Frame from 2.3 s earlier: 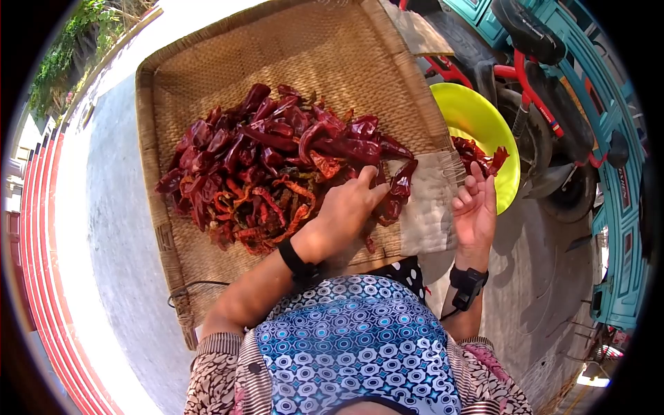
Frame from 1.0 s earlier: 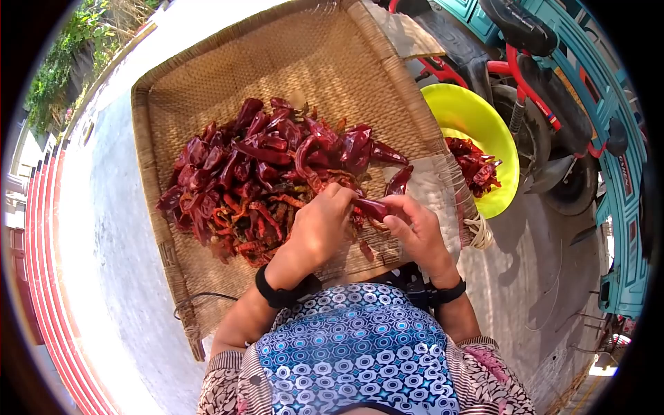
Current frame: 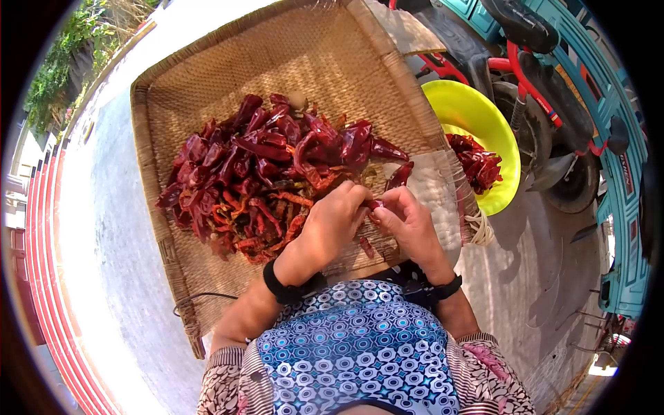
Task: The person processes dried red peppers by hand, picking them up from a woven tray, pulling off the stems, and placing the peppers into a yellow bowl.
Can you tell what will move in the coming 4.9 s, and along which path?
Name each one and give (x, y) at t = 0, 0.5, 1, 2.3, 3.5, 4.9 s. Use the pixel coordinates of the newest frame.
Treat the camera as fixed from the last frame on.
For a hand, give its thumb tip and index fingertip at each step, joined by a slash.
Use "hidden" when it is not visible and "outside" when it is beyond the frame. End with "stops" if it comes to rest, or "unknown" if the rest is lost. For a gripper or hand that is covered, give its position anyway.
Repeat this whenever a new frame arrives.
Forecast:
short dark red pepper: (399, 175) (399, 175) (399, 175) (400, 184) (372, 222) hidden
left hand: (365, 210)/(366, 199) (317, 178)/(308, 159) (324, 197)/(328, 174) (347, 243)/(354, 223) (360, 229)/(358, 216) (343, 181)/(342, 165)
right hand: (378, 208)/(380, 202) (484, 176)/(467, 168) (390, 196)/(390, 183) (399, 206)/(404, 188) (384, 220)/(376, 216) (358, 208)/(361, 186)

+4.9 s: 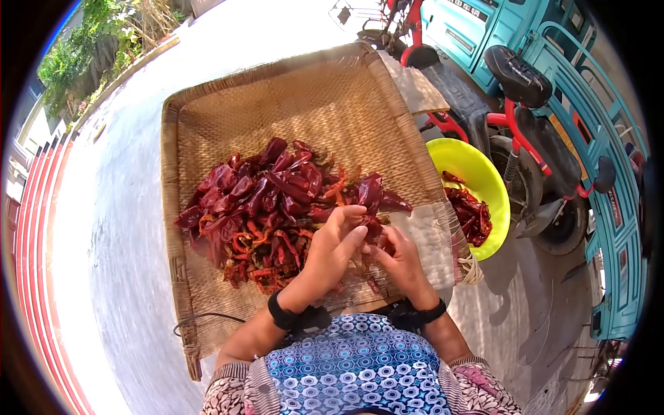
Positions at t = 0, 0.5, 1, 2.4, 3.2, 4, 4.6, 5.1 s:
wide glossy red pepper: (369, 192) (369, 192) (369, 192) (376, 229) hidden hidden hidden hidden
pointed dark red pepper: (394, 201) (394, 201) (394, 201) (394, 201) (394, 201) (394, 201) (396, 220) (370, 236)
dried red pepper: (371, 228) (400, 220) hidden hidden hidden hidden hidden hidden
dried red pepper: hidden hidden hidden (368, 194) (371, 203) (386, 239) hidden hidden
left hand: (364, 225)/(362, 211) (357, 225)/(352, 209) (357, 226)/(355, 216) (357, 233)/(357, 228) (365, 235)/(368, 217) (377, 246)/(382, 239) (371, 239)/(374, 236) (372, 240)/(373, 241)
right hand: (369, 250)/(372, 231) (394, 243)/(391, 240) (382, 234)/(383, 219) (386, 236)/(386, 223) (438, 216)/(429, 207) (396, 240)/(393, 234) (408, 231)/(412, 216) (382, 247)/(386, 240)

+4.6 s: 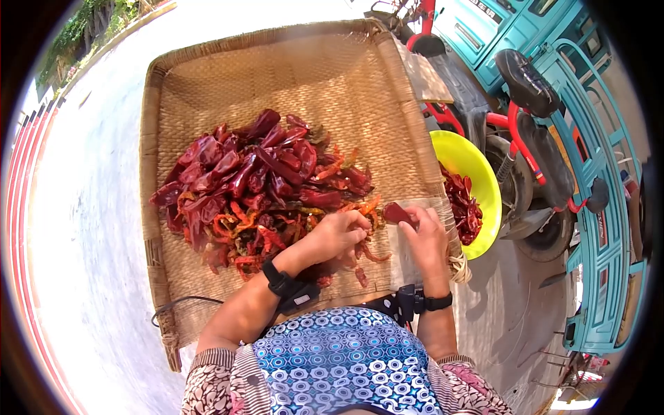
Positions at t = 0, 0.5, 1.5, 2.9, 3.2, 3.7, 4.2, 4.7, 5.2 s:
pointed dark red pepper: (397, 215) (373, 231) hidden hidden hidden hidden hidden hidden hidden
dried red pepper: (357, 181) (357, 181) (356, 188) (355, 240) hidden hidden hidden hidden hidden
tapered red pepper: (322, 197) (322, 197) (322, 197) (322, 197) (347, 221) (394, 197) hidden hidden hidden
left hand: (365, 230)/(368, 227) (367, 232)/(367, 233) (364, 213)/(364, 222) (337, 237)/(336, 228) (333, 216)/(327, 204) (309, 198)/(311, 197) (334, 214)/(330, 209) (284, 182)/(286, 170) (307, 197)/(303, 190)
right hand: (403, 224)/(408, 209) (376, 239)/(380, 232) (378, 205)/(381, 195) (355, 245)/(353, 234) (366, 230)/(359, 224) (398, 213)/(397, 214) (399, 211)/(386, 200) (360, 225)/(359, 215) (348, 230)/(355, 199)

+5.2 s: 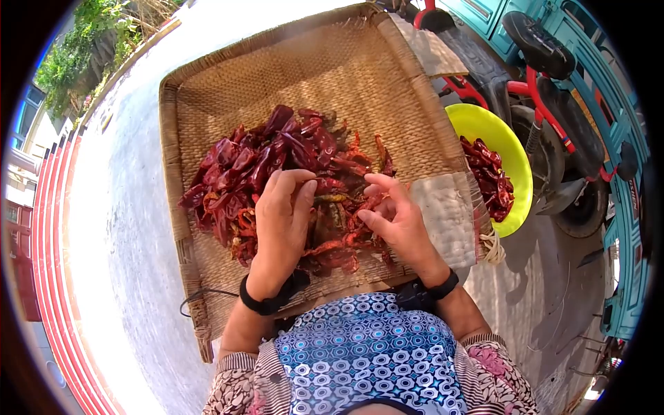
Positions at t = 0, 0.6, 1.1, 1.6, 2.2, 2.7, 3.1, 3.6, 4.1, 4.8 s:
glossy dark red pepper: (307, 187) (350, 218) (500, 158) hidden hidden hidden hidden hidden hidden hidden
slender dark red pepper: hidden (300, 151) (299, 144) (360, 210) (490, 145) hidden hidden hidden hidden hidden
dried red pepper: hidden hidden hidden (325, 145) (329, 138) (378, 202) (405, 180) hidden hidden hidden
dried red pepper: hidden hidden hidden hidden hidden hidden hidden (248, 188) (356, 224) (496, 165)
broad dark red pepper: hidden hidden hidden hidden hidden hidden hidden hidden (225, 208) (272, 218)
left hand: (315, 182)/(311, 177) (327, 195)/(336, 205) (292, 160)/(302, 151) (351, 205)/(351, 199) (336, 168)/(333, 146) (366, 221)/(368, 213) (294, 194)/(294, 182) (260, 190)/(242, 174) (353, 244)/(349, 223) (228, 205)/(218, 178)
right hand: (364, 213)/(367, 181) (361, 228)/(354, 218) (450, 171)/(433, 163) (358, 221)/(356, 215) (487, 166)/(474, 160) (377, 206)/(377, 195) (426, 185)/(417, 182) (429, 187)/(416, 182) (355, 234)/(350, 227) (485, 174)/(469, 163)

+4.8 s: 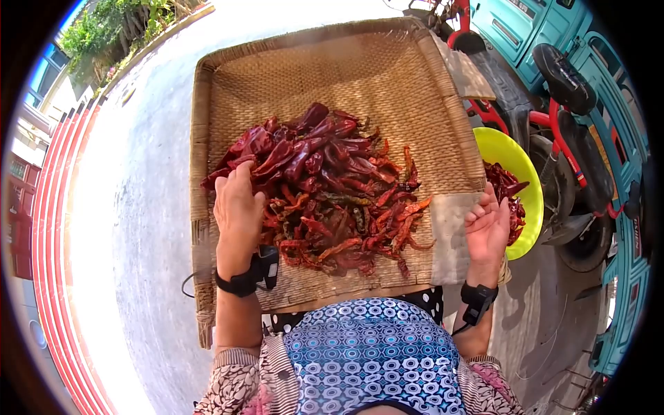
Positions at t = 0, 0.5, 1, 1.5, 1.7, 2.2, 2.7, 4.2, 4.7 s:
broad dark red pepper: (303, 210) (343, 224) (363, 233) hidden hidden hidden hidden hidden hidden
dried red pepper: hidden hidden hidden (269, 181) (281, 177) (361, 231) (478, 172) hidden hidden
left hand: (256, 192)/(250, 164) (328, 223)/(335, 205) (336, 225)/(343, 203) (274, 188)/(266, 177) (273, 184)/(270, 178) (347, 225)/(351, 225) (304, 190)/(291, 168) (345, 211)/(354, 211) (300, 200)/(299, 184)
right hand: (504, 196)/(490, 184) (384, 224)/(377, 215) (392, 220)/(380, 231) (506, 202)/(491, 186) (472, 203)/(457, 194) (389, 223)/(380, 222) (480, 199)/(472, 195) (380, 240)/(378, 239) (483, 197)/(466, 188)

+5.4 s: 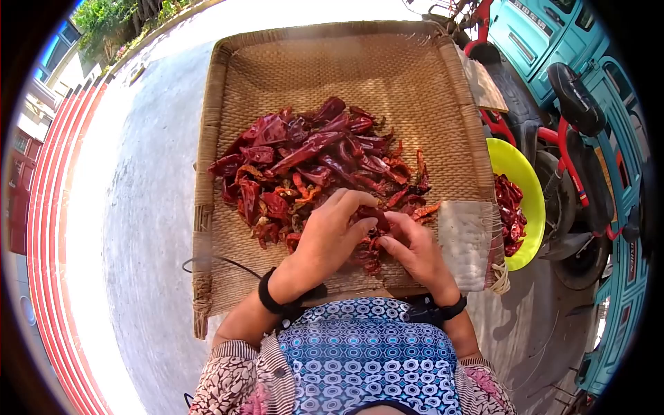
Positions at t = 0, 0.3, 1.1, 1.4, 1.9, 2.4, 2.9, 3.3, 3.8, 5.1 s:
dried red pepper: (371, 218) (378, 231) hidden hidden hidden hidden hidden hidden hidden hidden
long red pepper: (301, 156) (301, 156) (355, 187) (387, 227) (387, 257) hidden hidden hidden hidden hidden
dried red pepper: hidden hidden hidden (315, 173) (315, 173) (343, 187) (369, 200) (392, 225) hidden hidden
left hand: (371, 220)/(371, 202) (380, 232)/(381, 219) (335, 197)/(337, 180) (365, 234)/(368, 221) (373, 259)/(381, 245) (324, 187)/(324, 164) (365, 210)/(365, 188) (381, 215)/(385, 220) (316, 161)/(329, 147) (268, 141)/(265, 123)
right hand: (384, 237)/(386, 215) (385, 242)/(384, 233) (433, 216)/(423, 203) (390, 237)/(387, 217) (396, 248)/(386, 246) (503, 210)/(491, 196) (411, 227)/(407, 208) (390, 241)/(384, 236) (475, 208)/(462, 196) (496, 209)/(482, 197)

